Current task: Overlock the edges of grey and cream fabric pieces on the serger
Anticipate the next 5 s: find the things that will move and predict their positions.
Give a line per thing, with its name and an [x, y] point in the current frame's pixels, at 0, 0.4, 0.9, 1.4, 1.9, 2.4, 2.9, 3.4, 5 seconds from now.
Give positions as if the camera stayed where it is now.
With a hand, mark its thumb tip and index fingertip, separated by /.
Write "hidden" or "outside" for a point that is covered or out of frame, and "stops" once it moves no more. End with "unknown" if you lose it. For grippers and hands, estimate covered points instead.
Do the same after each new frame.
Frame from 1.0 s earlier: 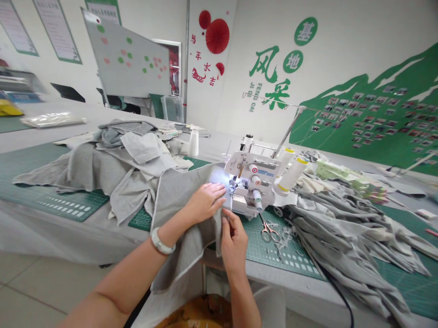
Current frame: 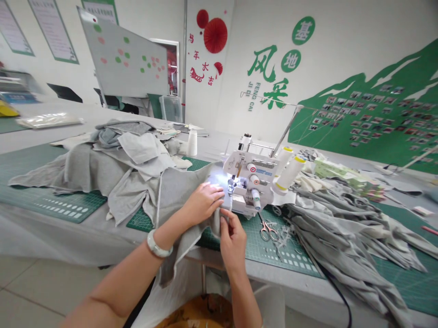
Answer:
grey fabric piece with white stitched edges: [182, 200] [183, 198] [186, 193] [187, 191] [187, 190] [188, 189] [187, 189] [187, 192] [199, 208]
left hand: [223, 202]/[228, 196] [222, 203]/[228, 199] [217, 197]/[227, 193] [215, 192]/[225, 195] [216, 198]/[226, 196] [214, 194]/[225, 191] [213, 193]/[223, 189] [215, 195]/[219, 191] [240, 152]/[240, 154]
right hand: [224, 218]/[220, 212] [223, 217]/[218, 210] [221, 214]/[217, 208] [221, 213]/[219, 200] [215, 218]/[218, 200] [214, 219]/[219, 198] [217, 217]/[221, 198] [217, 215]/[220, 197] [214, 212]/[216, 199]

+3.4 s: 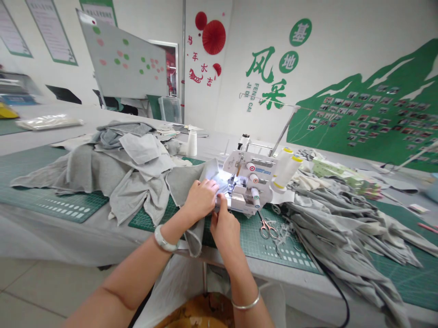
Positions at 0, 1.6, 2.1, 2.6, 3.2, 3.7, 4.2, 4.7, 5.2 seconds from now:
grey fabric piece with white stitched edges: [188, 191] [199, 207] [200, 206] [199, 207] [195, 218] [198, 221] [196, 226] [199, 237] [205, 234]
left hand: [215, 194]/[219, 190] [239, 152]/[239, 154] [239, 156]/[239, 160] unknown
right hand: [217, 214]/[220, 196] [214, 211]/[216, 198] [214, 211]/[216, 197] [215, 211]/[216, 198] [220, 214]/[216, 213] [228, 216]/[226, 213] [207, 241]/[205, 229] [219, 253]/[216, 237] [218, 276]/[217, 260]

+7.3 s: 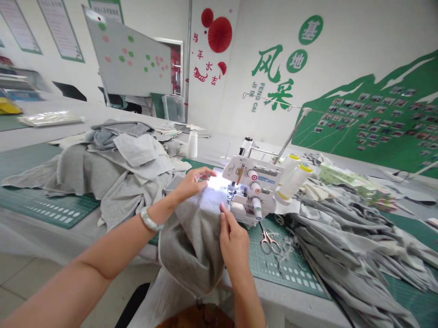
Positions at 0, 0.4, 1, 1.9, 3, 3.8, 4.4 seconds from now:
grey fabric piece with white stitched edges: [193, 235] [193, 238] [194, 238] [197, 246] [196, 251] [196, 251] [193, 240]
right hand: [224, 216]/[221, 206] [224, 217]/[221, 206] [224, 217]/[221, 206] [222, 234]/[219, 218] [222, 235]/[219, 218] [221, 234]/[216, 220] [216, 232]/[208, 219]

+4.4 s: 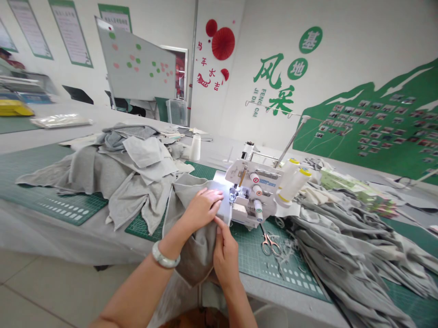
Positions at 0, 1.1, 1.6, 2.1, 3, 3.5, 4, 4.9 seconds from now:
grey fabric piece with white stitched edges: [197, 239] [194, 235] [195, 225] [195, 211] [194, 198] [194, 197] [196, 193] [196, 189]
right hand: [219, 231]/[211, 218] [213, 228]/[205, 225] [213, 227]/[206, 219] [213, 225]/[207, 221] [211, 225]/[216, 205] [214, 223]/[214, 207] [207, 220]/[211, 206] [204, 223]/[213, 205]

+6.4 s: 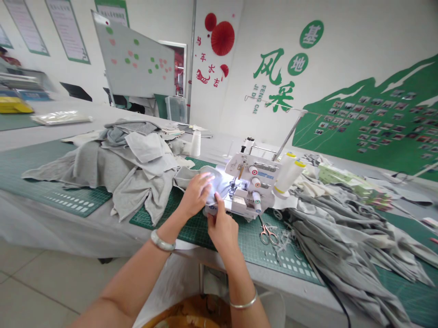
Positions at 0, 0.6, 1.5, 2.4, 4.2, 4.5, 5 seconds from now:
grey fabric piece with white stitched edges: [202, 184] [193, 200] [195, 243] [194, 243] [192, 227] stops
left hand: [206, 187]/[213, 180] [169, 213]/[177, 211] [226, 195]/[231, 190] [225, 196]/[229, 190] [244, 159]/[241, 160] [243, 157]/[244, 163] [233, 151]/[233, 156]
right hand: [213, 216]/[216, 195] [213, 217]/[216, 195] [220, 226]/[225, 204] [218, 224]/[225, 203] [225, 209]/[222, 208] stops

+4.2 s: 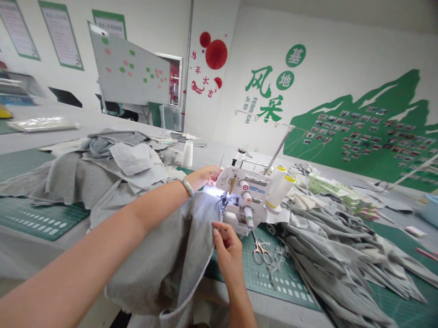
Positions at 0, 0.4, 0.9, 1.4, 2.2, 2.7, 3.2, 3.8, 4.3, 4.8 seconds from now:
left hand: [236, 173]/[233, 173] [235, 171]/[236, 177] [224, 164]/[225, 169] [216, 216]/[222, 211] [214, 205]/[219, 206] [236, 161]/[231, 168] [232, 175]/[229, 175] [210, 201]/[212, 202] [215, 214]/[221, 210] [215, 215]/[221, 210]
right hand: [215, 229]/[212, 227] [215, 229]/[212, 227] [215, 230]/[212, 227] [211, 236]/[208, 231] [215, 239]/[215, 225] [215, 239]/[216, 225] [217, 239]/[217, 225] [211, 240]/[210, 229] [210, 243]/[208, 233] [210, 244]/[209, 233]

